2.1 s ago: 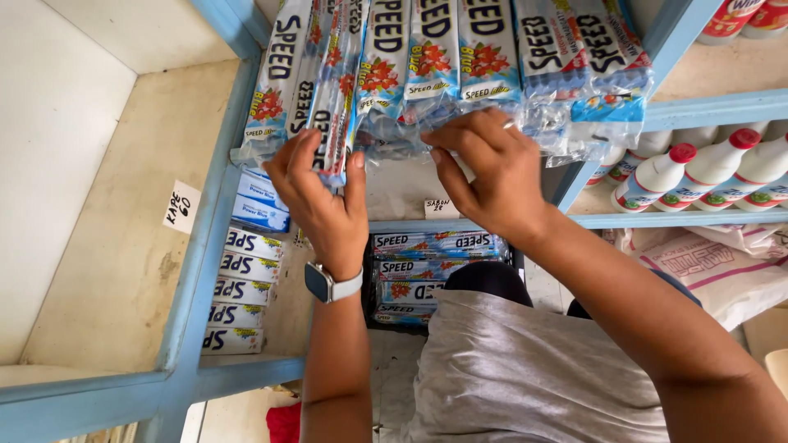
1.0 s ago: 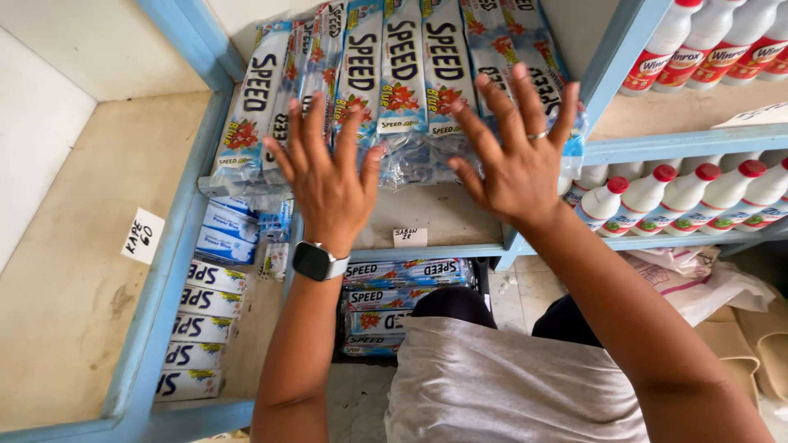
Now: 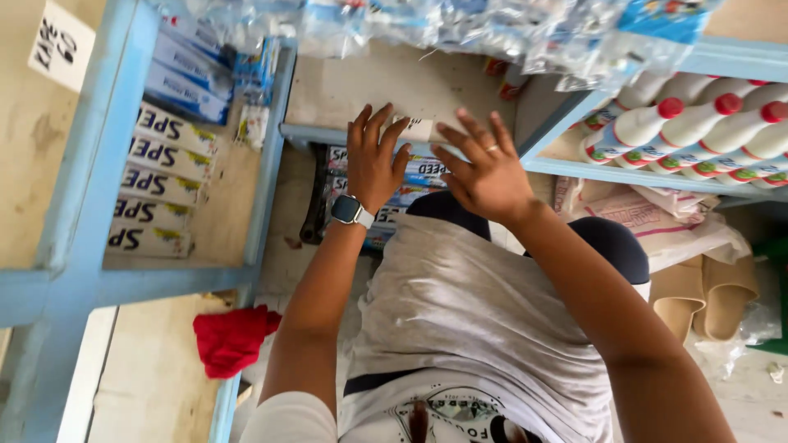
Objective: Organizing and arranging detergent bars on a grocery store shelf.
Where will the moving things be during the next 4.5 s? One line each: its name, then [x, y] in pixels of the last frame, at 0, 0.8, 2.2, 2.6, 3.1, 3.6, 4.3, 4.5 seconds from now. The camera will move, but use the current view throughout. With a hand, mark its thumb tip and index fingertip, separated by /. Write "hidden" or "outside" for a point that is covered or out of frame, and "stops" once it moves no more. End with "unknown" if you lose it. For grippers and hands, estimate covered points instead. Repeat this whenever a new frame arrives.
Speed detergent bar, red-trimmed wrapper: hidden [401, 187] [316, 208] [277, 82] [246, 44] outside outside outside
left hand: [409, 145]/[405, 117] [361, 187]/[363, 173] [348, 276]/[305, 262] [314, 246]/[229, 189] [253, 180]/[136, 145] outside outside outside
right hand: [443, 176]/[435, 141] [388, 192]/[389, 183] [345, 219]/[342, 206] [277, 143]/[266, 111] [237, 64]/[231, 55] [333, 72]/[318, 41] [336, 143]/[326, 118] [351, 192]/[343, 156]

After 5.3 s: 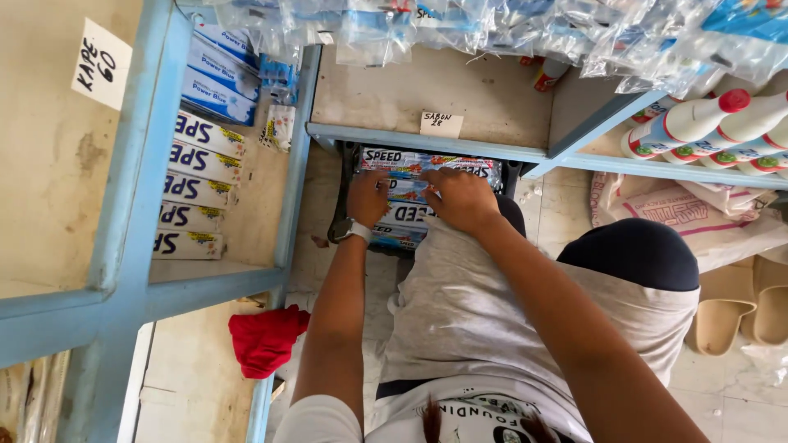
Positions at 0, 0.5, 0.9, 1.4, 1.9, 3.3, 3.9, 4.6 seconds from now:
Speed detergent bar, red-trimmed wrapper: [428, 164] [429, 167] [429, 164] [421, 193] [387, 206] outside outside outside
left hand: [386, 183]/[386, 174] [414, 189]/[419, 165] [418, 173]/[422, 155] [408, 198]/[411, 188] [367, 239]/[359, 229] outside outside outside
right hand: [426, 194]/[423, 179] [453, 163]/[452, 159] [455, 160]/[455, 157] [455, 160]/[453, 155] [458, 151]/[454, 143] outside/[780, 185] outside [635, 115]/outside

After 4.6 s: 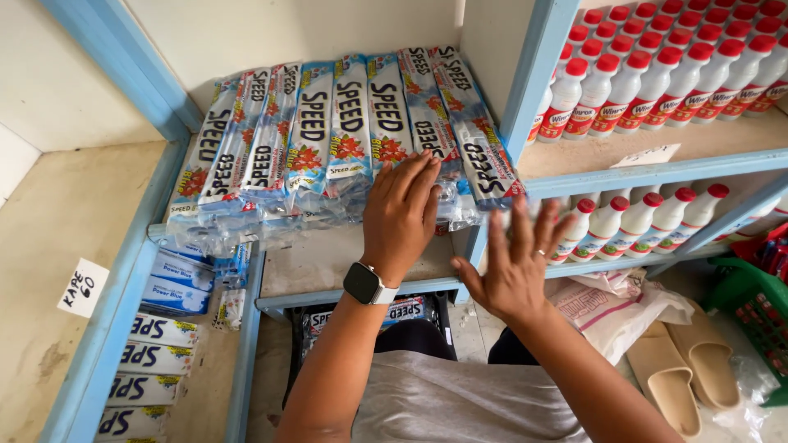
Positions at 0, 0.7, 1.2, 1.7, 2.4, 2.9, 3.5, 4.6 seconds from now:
Speed detergent bar, red-trimmed wrapper: [474, 126] [461, 101] [471, 116] hidden hidden hidden [457, 99] [457, 99]
Speed detergent bar, red-trimmed wrapper: hidden hidden hidden [361, 320] [372, 323] [374, 324] [366, 342] [433, 298]
left hand: [437, 188]/[437, 161] [437, 191]/[433, 165] [455, 216]/[451, 178] [352, 340]/[352, 327] [369, 331]/[365, 313] [365, 324]/[362, 314] [358, 347]/[353, 338] outside/[409, 398]
right hand: [453, 258]/[498, 210] [435, 210]/[468, 157] [456, 210]/[472, 172] [483, 319]/[481, 287] [480, 325]/[477, 296] [479, 322]/[475, 295] [483, 314]/[480, 285] [444, 278]/[416, 272]

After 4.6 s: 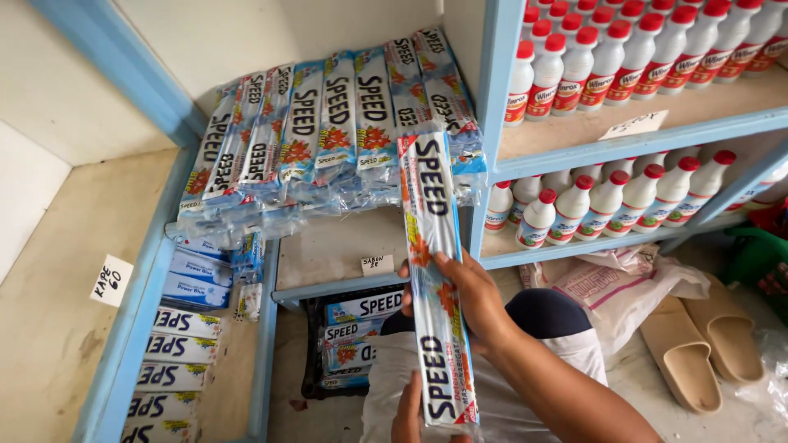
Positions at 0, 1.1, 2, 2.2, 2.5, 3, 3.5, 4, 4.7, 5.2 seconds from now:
Speed detergent bar, red-trimmed wrapper: [436, 277] [469, 124] [432, 60] [428, 52] [424, 62] [445, 113] stops
left hand: [460, 425]/[417, 372] [431, 231]/[426, 209] [421, 193]/[413, 149] [422, 183]/[415, 138] [428, 188]/[418, 148] [408, 273]/[413, 250] [378, 390]/[369, 373] [373, 359]/[368, 340] [408, 348]/[394, 326] [385, 352]/[383, 339]
right hand: [439, 254]/[415, 250] [470, 201]/[437, 182] [423, 200]/[425, 151] [425, 185]/[425, 137] [427, 184]/[427, 146] [455, 287]/[439, 248] [466, 321]/[454, 292] [469, 330]/[457, 301] [471, 335]/[452, 308] [472, 327]/[454, 302]

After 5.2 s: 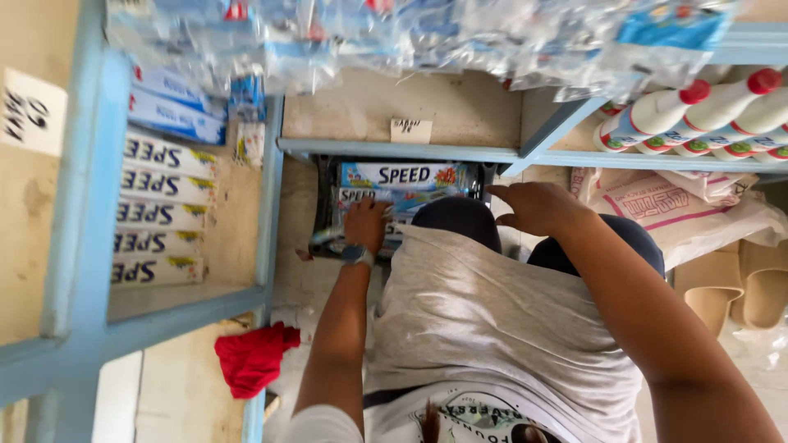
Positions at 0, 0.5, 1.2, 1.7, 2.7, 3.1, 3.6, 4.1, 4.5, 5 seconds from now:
Speed detergent bar, red-trimmed wrapper: [345, 234] [346, 229] [511, 137] [527, 78] outside outside outside outside stops
left hand: [387, 219]/[388, 204] [357, 261]/[339, 247] [505, 361]/[474, 251] [485, 286]/[480, 255] [501, 71]/[561, 35] [525, 131]/[521, 43] [529, 53]/outside [518, 121]/[518, 46] outside outside
right hand: [499, 223]/[485, 189] [453, 280]/[424, 225] [493, 249]/[472, 205] [533, 173]/[496, 130] [598, 185]/[685, 80] [548, 97]/outside [510, 50]/outside [511, 131]/[540, 56] [571, 28]/outside outside

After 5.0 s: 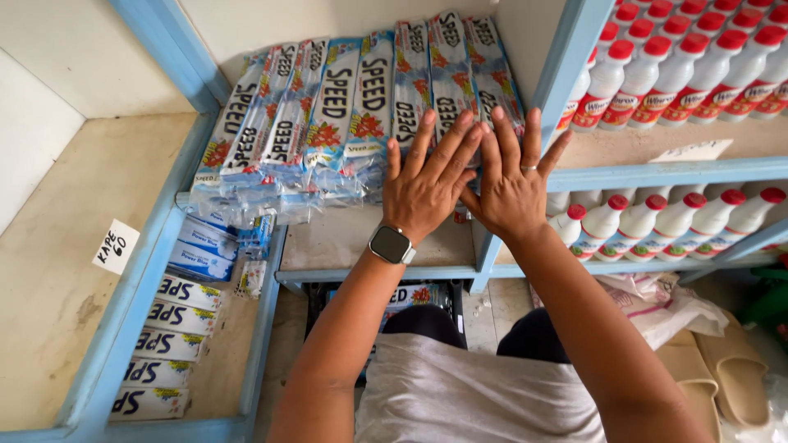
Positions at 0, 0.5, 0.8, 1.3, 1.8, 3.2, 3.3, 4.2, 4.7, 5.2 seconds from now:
Speed Blue detergent bar, flowered wrapper: hidden hidden hidden [385, 364] [377, 367] [355, 272] [355, 263] [369, 124] [373, 110] [373, 102]
left hand: [475, 166]/[480, 128] [446, 213]/[453, 182] [392, 311]/[394, 294] [356, 356]/[342, 337] [356, 373]/[349, 343] [394, 429]/[343, 376] [391, 433]/[332, 377] [387, 200]/[372, 172] [423, 212]/[390, 164] [442, 212]/[416, 164]
right hand: [456, 173]/[486, 120] [450, 234]/[455, 189] [404, 330]/[380, 298] [392, 349]/[386, 329] [395, 344]/[393, 324] [351, 257]/[338, 239] [352, 242]/[339, 230] [437, 248]/[441, 214] [426, 212]/[449, 157] [442, 210]/[468, 164]

